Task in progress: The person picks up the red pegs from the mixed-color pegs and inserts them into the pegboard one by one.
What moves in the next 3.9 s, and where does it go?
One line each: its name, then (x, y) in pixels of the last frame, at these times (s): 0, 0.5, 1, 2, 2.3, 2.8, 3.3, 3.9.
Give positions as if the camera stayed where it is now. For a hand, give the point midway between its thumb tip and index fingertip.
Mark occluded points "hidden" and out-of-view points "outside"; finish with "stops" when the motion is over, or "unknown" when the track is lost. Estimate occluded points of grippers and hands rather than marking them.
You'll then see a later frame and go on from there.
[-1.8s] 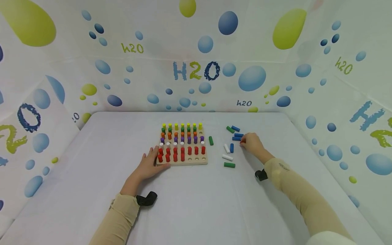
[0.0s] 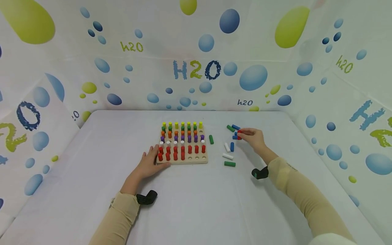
red cylindrical peg: (239, 136) (229, 136) (215, 139) (191, 151) (190, 154) stops
right hand: (234, 132) (225, 132) (210, 136) (187, 149) (185, 152) (185, 153) (185, 155) (190, 152)

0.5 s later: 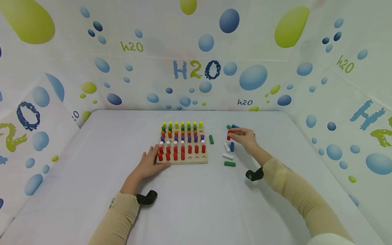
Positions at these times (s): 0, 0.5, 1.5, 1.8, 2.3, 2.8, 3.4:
red cylindrical peg: (229, 135) (215, 139) (191, 151) (190, 154) stops
right hand: (225, 132) (210, 135) (187, 149) (185, 152) (185, 153) (185, 154) (190, 152)

